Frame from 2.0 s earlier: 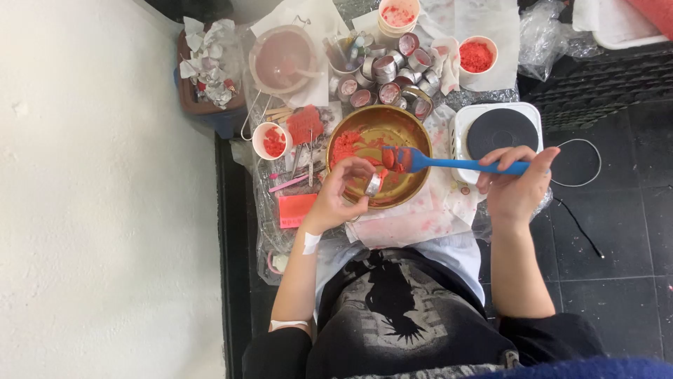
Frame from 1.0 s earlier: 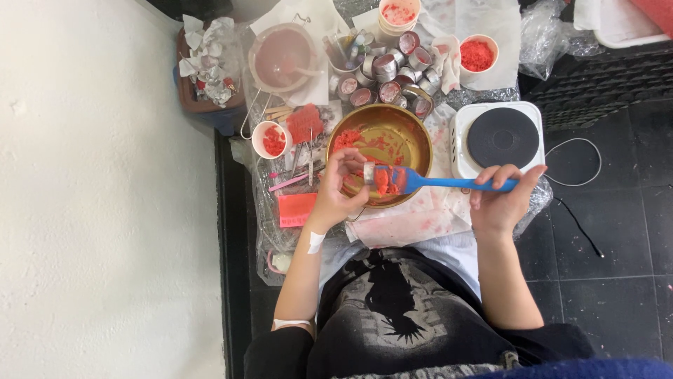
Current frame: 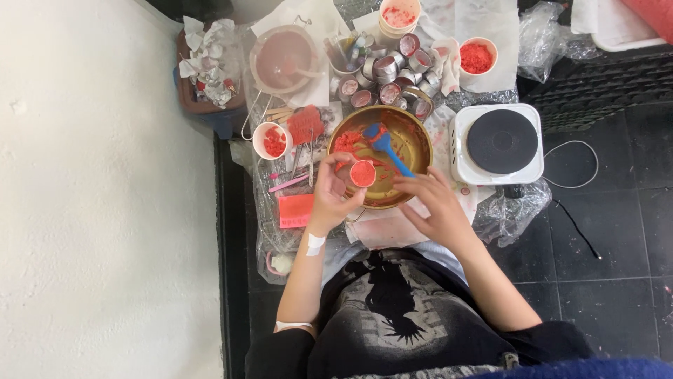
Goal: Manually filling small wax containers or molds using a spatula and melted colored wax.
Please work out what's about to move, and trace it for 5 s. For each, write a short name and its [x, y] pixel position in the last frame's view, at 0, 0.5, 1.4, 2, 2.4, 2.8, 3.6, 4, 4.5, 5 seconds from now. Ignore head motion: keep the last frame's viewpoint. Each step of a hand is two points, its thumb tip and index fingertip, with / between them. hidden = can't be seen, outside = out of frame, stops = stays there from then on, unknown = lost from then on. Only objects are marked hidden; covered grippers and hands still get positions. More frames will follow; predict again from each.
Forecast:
small round metal tin: [363, 174] [365, 182] [325, 190] [274, 190] [292, 184] [323, 172] [357, 172] stops
wooden craft stick: hidden hidden hidden hidden [314, 153] [352, 148] [368, 164] [368, 167] [370, 172] [379, 173]
left hand: [364, 192]/[348, 160] [367, 198]/[346, 169] [333, 203]/[308, 178] [286, 200]/[249, 186] [305, 195]/[267, 180] [332, 187]/[299, 165] [361, 187]/[332, 162] stops
right hand: [397, 210]/[394, 189] [390, 200]/[391, 174] [354, 169]/[349, 145] [317, 164]/[323, 158] [327, 176]/[327, 159] [350, 157]/[352, 149] [378, 170]/[374, 161] [377, 173]/[372, 165] [379, 177]/[373, 168] [388, 182]/[380, 174]

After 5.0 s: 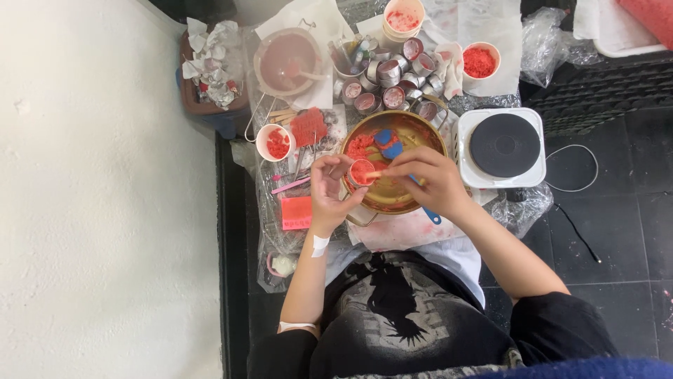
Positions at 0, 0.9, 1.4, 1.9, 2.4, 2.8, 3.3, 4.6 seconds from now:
wooden craft stick: [385, 173] [376, 179] [381, 172] [384, 183] [389, 184] [397, 173] [384, 175] [388, 190]
left hand: [366, 190]/[338, 161] [358, 190]/[348, 167] [354, 188]/[355, 167] [366, 189]/[346, 168] [363, 189]/[369, 181] [361, 190]/[343, 179] [358, 197]/[350, 172] [366, 190]/[353, 178]
right hand: [393, 182]/[386, 173] [384, 186]/[379, 178] [393, 180]/[385, 172] [388, 192]/[384, 181] [395, 189]/[389, 176] [407, 180]/[403, 168] [400, 181]/[394, 173] [398, 202]/[393, 196]

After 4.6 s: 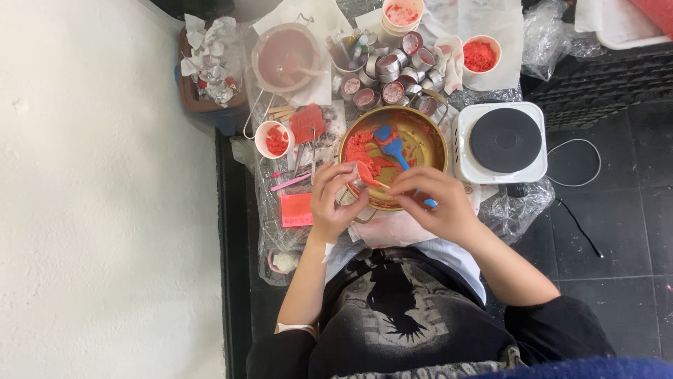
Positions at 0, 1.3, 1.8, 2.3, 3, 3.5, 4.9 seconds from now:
left hand: [365, 187]/[352, 175] [361, 193]/[338, 165] [350, 186]/[335, 155] [350, 186]/[337, 156] [339, 174]/[350, 157] [344, 176]/[348, 157] [358, 180]/[337, 156]
right hand: [397, 199]/[392, 193] [407, 191]/[405, 190] [400, 182]/[398, 180] [398, 197]/[401, 188] [406, 199]/[394, 190] [401, 190]/[402, 186] [399, 198]/[395, 196]

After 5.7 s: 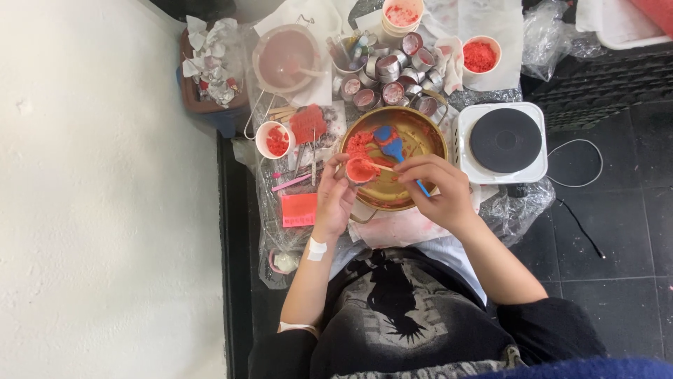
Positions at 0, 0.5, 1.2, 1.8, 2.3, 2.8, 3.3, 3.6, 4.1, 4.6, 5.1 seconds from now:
small round metal tin: [359, 169] [359, 168] [360, 168] [362, 174] [363, 177] [362, 187] [360, 188] [358, 187] [363, 192] [365, 179] [371, 175]
wooden craft stick: [389, 169] [386, 180] [394, 176] [394, 183] [390, 174] [381, 185] [386, 190] [392, 190] [386, 186] [394, 185] [399, 181]
left hand: [347, 178]/[346, 153] [347, 176]/[344, 153] [364, 186]/[336, 156] [365, 185]/[357, 183] [364, 194]/[339, 161] [345, 185]/[358, 162] [342, 179]/[364, 166] [341, 176]/[361, 164] [352, 175]/[376, 174] [348, 172]/[362, 161] [365, 187]/[346, 159]
right hand: [407, 181]/[405, 179] [400, 191]/[398, 187] [405, 189]/[405, 186] [407, 191]/[403, 186] [409, 189]/[410, 187] [400, 197]/[404, 201] [404, 205]/[408, 209] [415, 207]/[418, 212] [412, 200]/[414, 203] [415, 204]/[416, 204] [418, 200]/[420, 200]

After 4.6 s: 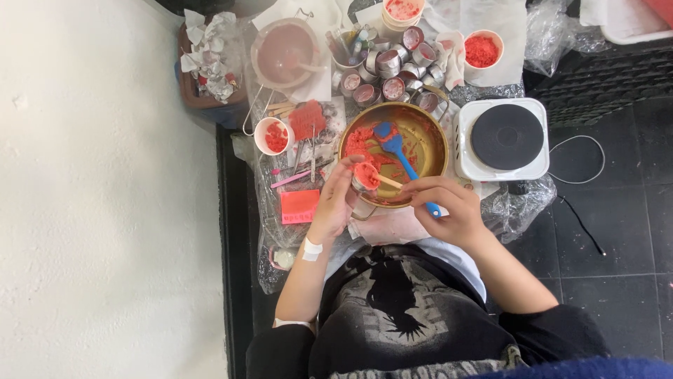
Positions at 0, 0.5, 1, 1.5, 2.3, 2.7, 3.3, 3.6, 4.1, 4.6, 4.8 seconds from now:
small round metal tin: [365, 177] [370, 173] [372, 175] [372, 178] [342, 170] [320, 172] [354, 175] [355, 177] [345, 172] [323, 168] [333, 161]
wooden craft stick: [393, 183] [399, 179] [393, 176] [396, 178] [409, 155] [387, 145] [368, 176] [376, 182] [392, 147] [312, 163] [312, 163]
left hand: [348, 170]/[362, 159] [365, 185]/[346, 157] [374, 191]/[344, 159] [375, 195]/[344, 161] [334, 179]/[321, 156] [305, 177]/[310, 162] [335, 172]/[353, 159] [335, 173]/[354, 161] [325, 170]/[344, 159] [310, 176]/[315, 161] [322, 169]/[323, 154]
right hand: [415, 203]/[415, 203] [418, 198]/[420, 198] [408, 193]/[410, 194] [416, 197]/[416, 199] [426, 165]/[427, 158] [410, 144]/[411, 138] [393, 191]/[393, 186] [408, 196]/[403, 196] [419, 169]/[420, 167] [409, 162]/[394, 148] [434, 194]/[410, 192]

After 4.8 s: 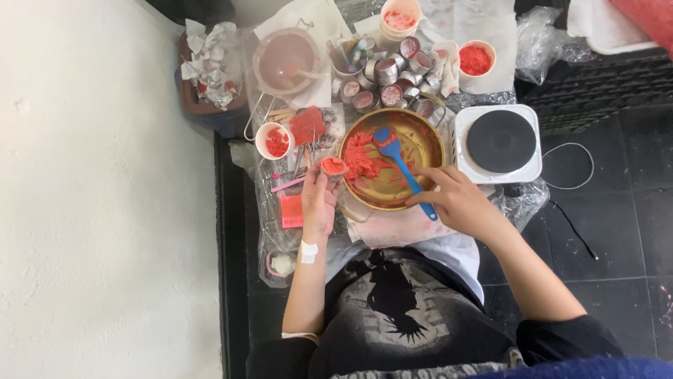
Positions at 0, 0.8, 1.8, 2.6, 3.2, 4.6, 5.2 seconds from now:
small round metal tin: [333, 168] [335, 167] [374, 158] [367, 156] stops
blue silicone spatula: [407, 175] [420, 147] [453, 177] [467, 170] [442, 189] [442, 186] [465, 191]
left hand: [323, 177]/[324, 162] [322, 173]/[328, 159] [377, 170]/[366, 147] [357, 164]/[361, 148] [360, 161]/[369, 148] [370, 160]/[369, 144] [363, 161]/[364, 144]
right hand: [433, 201]/[410, 199] [439, 143]/[438, 141] [487, 187]/[479, 179] [515, 196]/[497, 192] [490, 227]/[462, 219] [503, 203]/[470, 209] [534, 206]/[499, 211]

